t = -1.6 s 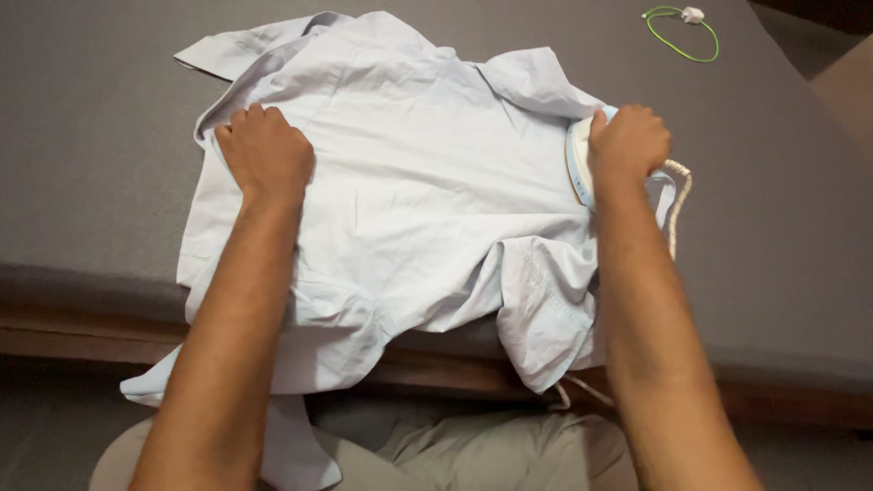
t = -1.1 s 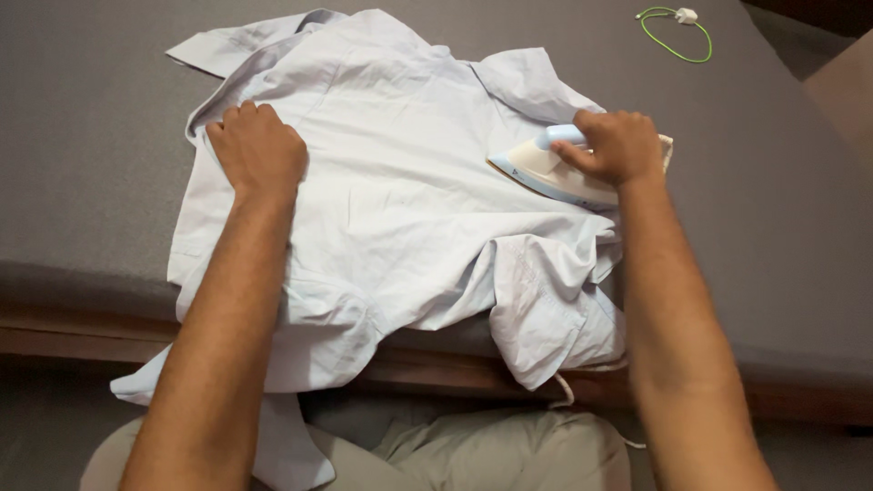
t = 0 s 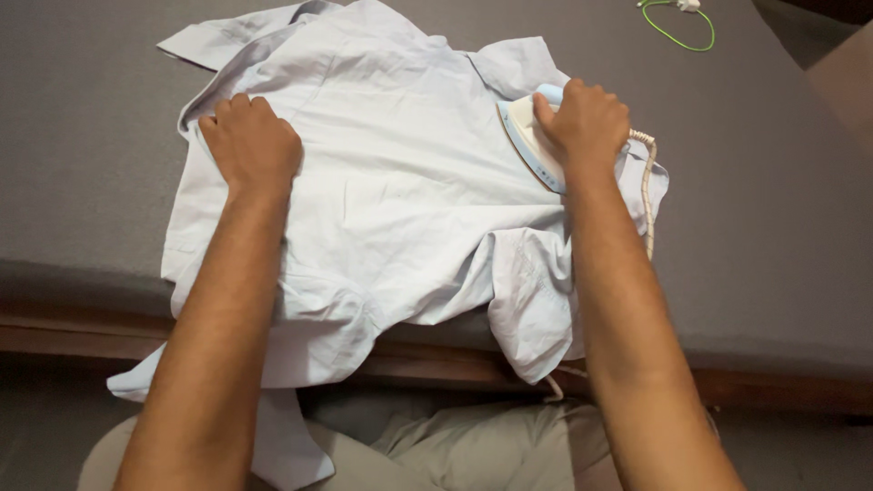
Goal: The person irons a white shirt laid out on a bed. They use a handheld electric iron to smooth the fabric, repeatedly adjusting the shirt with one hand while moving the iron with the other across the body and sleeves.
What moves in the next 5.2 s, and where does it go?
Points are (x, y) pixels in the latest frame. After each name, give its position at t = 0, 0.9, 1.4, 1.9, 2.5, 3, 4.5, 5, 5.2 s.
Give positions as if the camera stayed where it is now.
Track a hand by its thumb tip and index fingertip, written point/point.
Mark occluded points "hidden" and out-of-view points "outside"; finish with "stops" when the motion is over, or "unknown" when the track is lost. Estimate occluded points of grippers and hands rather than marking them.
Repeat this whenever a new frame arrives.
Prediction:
white and blue electric iron: (548, 140) (495, 133) (455, 135) (412, 131) (375, 120) (373, 120) (599, 170) (637, 171) (640, 170)
white shirt: (393, 198) (395, 199) (399, 197) (398, 195) (392, 204) (390, 201) (403, 193) (410, 196) (413, 195)
left hand: (275, 118)/(263, 116) (288, 119)/(264, 101) (336, 150)/(348, 141) (315, 135)/(311, 134) (286, 127)/(277, 113) (329, 135)/(321, 73) (317, 119)/(319, 115) stops
right hand: (538, 98)/(576, 105) (479, 104)/(521, 104) (438, 110)/(479, 102) (389, 108)/(431, 96) (351, 93)/(395, 89) (339, 97)/(383, 86) (597, 128)/(630, 148) (641, 126)/(672, 148) (646, 127)/(675, 150)

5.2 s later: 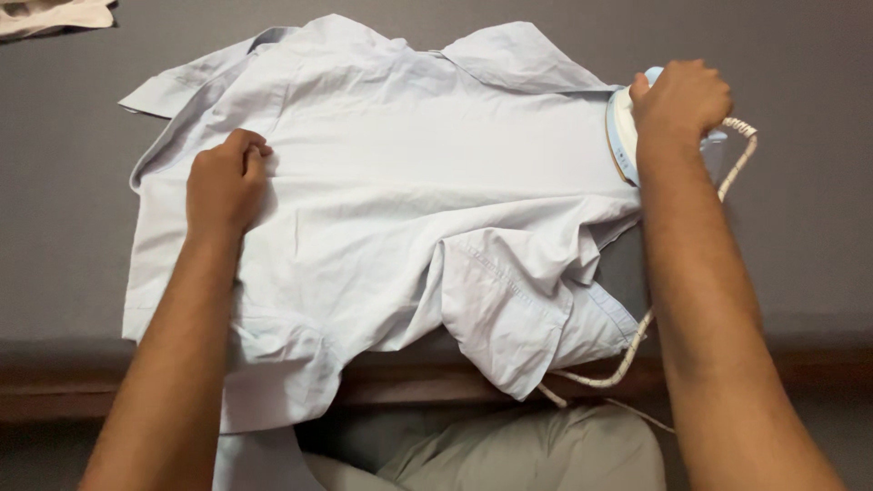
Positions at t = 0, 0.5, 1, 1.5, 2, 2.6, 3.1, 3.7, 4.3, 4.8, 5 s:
white and blue electric iron: (641, 132) (644, 128) (646, 124) (651, 130) (656, 149) (576, 139) (464, 137) (344, 134) (351, 135) (360, 140) (362, 137)
left hand: (252, 150)/(263, 147) (253, 154)/(264, 152) (253, 154)/(263, 155) (254, 150)/(261, 150) (257, 146)/(260, 152) (255, 146)/(257, 145) (260, 149)/(260, 146) (257, 148)/(257, 142) (254, 158)/(257, 161) (401, 59)/(388, 58) (427, 97)/(407, 120)
right hand: (638, 81)/(680, 101) (640, 81)/(683, 104) (645, 78)/(689, 100) (646, 80)/(690, 98) (631, 118)/(678, 112) (548, 116)/(586, 98) (432, 114)/(474, 97) (289, 97)/(340, 88) (641, 115)/(639, 112) (595, 135)/(615, 122) (592, 137)/(614, 123)

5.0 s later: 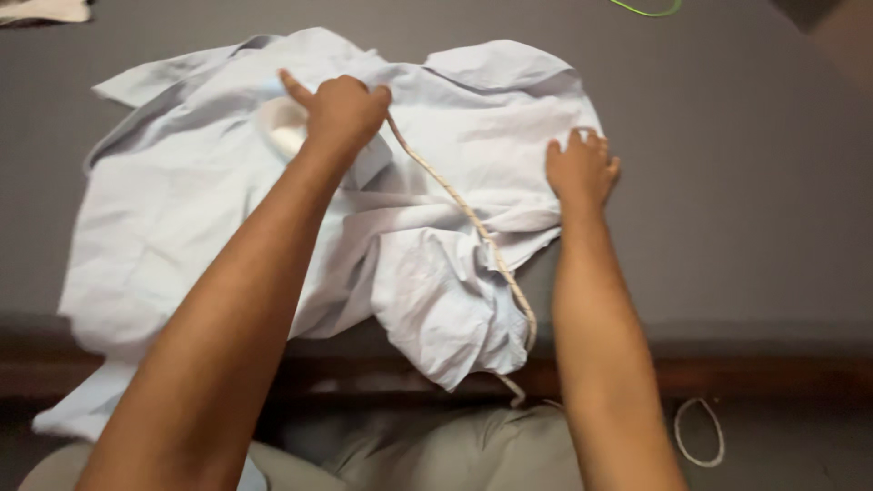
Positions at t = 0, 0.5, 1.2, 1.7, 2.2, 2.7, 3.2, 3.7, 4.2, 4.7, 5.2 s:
white and blue electric iron: (323, 132) (304, 137) (288, 145) (311, 132) (318, 101) (311, 151) (322, 151) (324, 114) (332, 121) (338, 160) (357, 144)
white shirt: (334, 211) (355, 195) (350, 201) (353, 204) (347, 208) (365, 199) (375, 195) (358, 209) (357, 202) (379, 194) (363, 209)
left hand: (381, 94)/(364, 117) (237, 145)/(239, 110) (284, 94)/(253, 91) (319, 92)/(286, 89) (325, 57)/(299, 52) (310, 121)/(290, 121) (318, 111)/(304, 112) (329, 66)/(307, 78) (332, 91)/(313, 110) (342, 128)/(323, 148) (357, 105)/(341, 124)
right hand: (553, 143)/(577, 131) (564, 136)/(579, 130) (537, 129)/(563, 119) (536, 128)/(551, 102) (527, 131)/(552, 115) (524, 133)/(543, 109) (526, 130)/(538, 113) (556, 120)/(577, 115) (554, 123)/(574, 116) (551, 125)/(573, 107) (544, 102)/(543, 94)

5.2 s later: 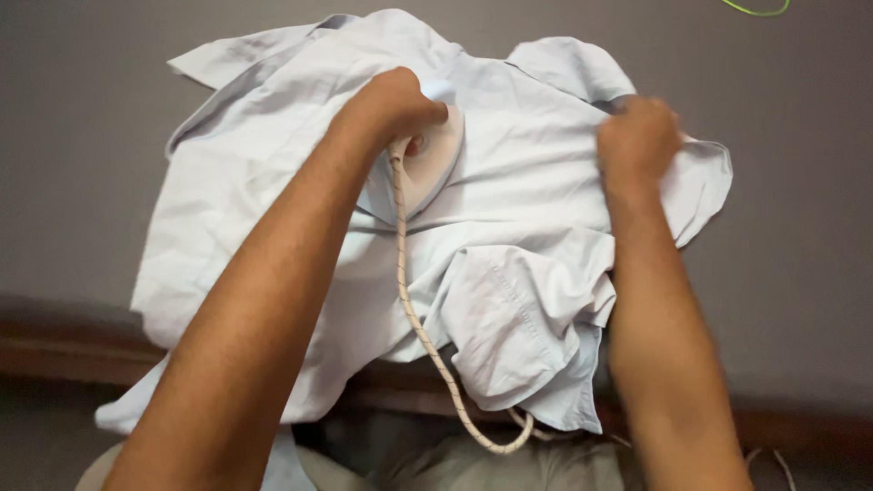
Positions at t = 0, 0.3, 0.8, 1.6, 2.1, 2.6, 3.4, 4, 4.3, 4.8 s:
white and blue electric iron: (420, 154) (426, 140) (426, 151) (416, 183) (431, 170) (434, 149) (439, 126) (434, 176) (418, 198) (436, 179)
white shirt: (416, 218) (401, 231) (403, 222) (420, 214) (418, 224) (409, 211) (403, 209) (410, 206) (400, 200) (403, 216)
left hand: (432, 118)/(413, 137) (442, 99)/(423, 117) (438, 116)/(423, 134) (431, 141)/(417, 167) (447, 126)/(432, 145) (451, 105)/(440, 121) (459, 82)/(447, 95) (455, 138)/(443, 118) (443, 166)/(433, 135) (463, 148)/(456, 131)
right hand: (623, 118)/(621, 109) (534, 145)/(550, 116) (539, 135)/(556, 110) (557, 134)/(565, 116) (563, 140)/(569, 122) (559, 135)/(566, 118) (554, 131)/(561, 117) (565, 130)/(567, 118) (579, 135)/(583, 122) (577, 138)/(583, 124)

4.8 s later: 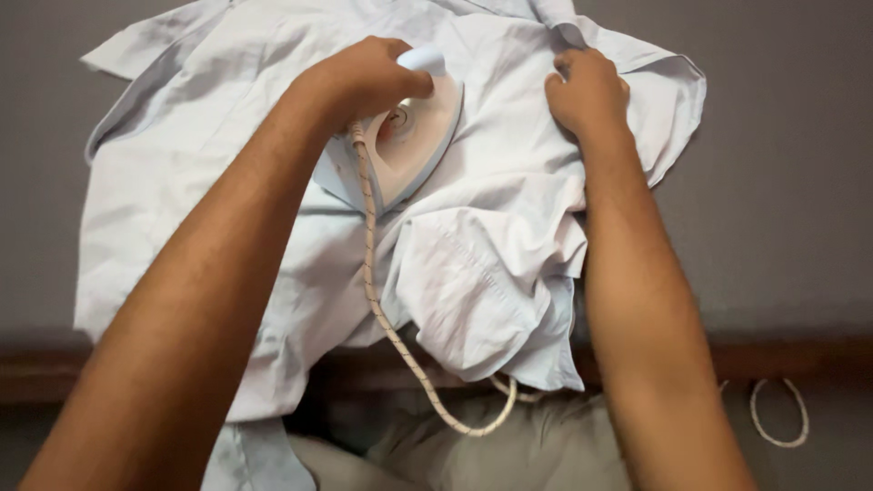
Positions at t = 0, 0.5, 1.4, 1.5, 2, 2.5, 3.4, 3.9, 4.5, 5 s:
white and blue electric iron: (396, 134) (431, 75) (436, 155) (439, 152) (458, 128) (506, 91) (474, 164) (531, 119) (558, 76) (570, 104)
white shirt: (375, 184) (347, 177) (361, 175) (362, 173) (339, 185) (356, 185) (349, 179) (332, 181) (374, 178) (354, 188)
left hand: (418, 94)/(413, 78) (454, 31)/(448, 16) (457, 122)/(445, 95) (455, 124)/(438, 86) (493, 91)/(487, 76) (542, 49)/(525, 47) (509, 139)/(508, 116) (568, 73)/(553, 63) (398, 85)/(394, 71) (308, 43)/(308, 22)
right hand: (553, 76)/(558, 60) (564, 80)/(561, 52) (579, 77)/(573, 57) (578, 77)/(573, 57) (601, 72)/(586, 49) (606, 64)/(595, 46) (608, 71)/(597, 47) (615, 36)/(606, 28) (574, 8)/(569, 6) (566, 64)/(566, 8)

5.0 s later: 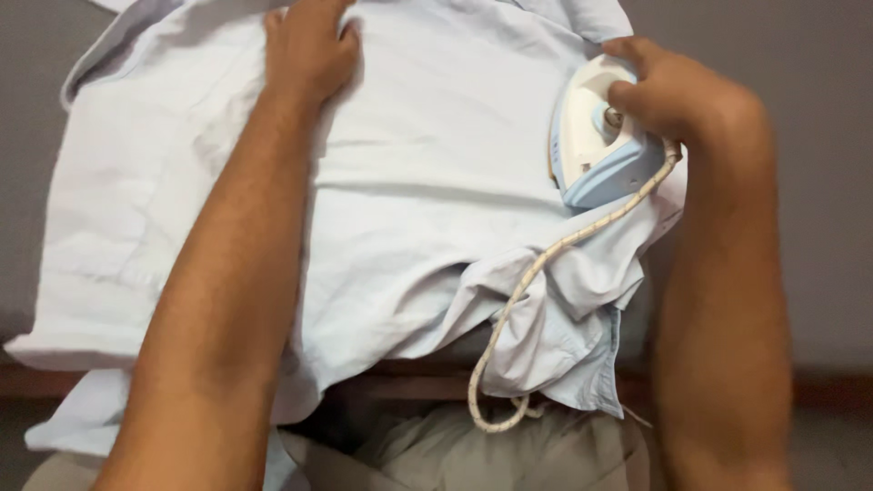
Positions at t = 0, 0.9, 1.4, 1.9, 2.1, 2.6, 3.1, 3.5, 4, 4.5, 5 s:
white and blue electric iron: (607, 134) (635, 144) (606, 119) (508, 115) (416, 104) (283, 89) (307, 80) (471, 105) (544, 113) (560, 117) (560, 117)
white shirt: (368, 184) (377, 169) (367, 161) (371, 177) (367, 184) (346, 180) (346, 162) (336, 149) (338, 153) (340, 165) (354, 166)
left hand: (343, 25)/(342, 1) (310, 58)/(297, 43) (265, 61)/(270, 63) (238, 54)/(246, 54) (218, 49)/(231, 41) (125, 3)/outside (149, 29)/(168, 24) (182, 47)/(196, 61) (192, 55)/(207, 65) (204, 63)/(212, 71) (206, 59)/(218, 69)
right hand: (614, 96)/(616, 40) (653, 138)/(677, 64) (633, 107)/(609, 41) (531, 96)/(484, 52) (432, 79)/(370, 38) (281, 62)/(190, 10) (308, 43)/outside (487, 59)/(479, 7) (533, 55)/(568, 15) (616, 115)/(627, 95) (680, 118)/(701, 97)

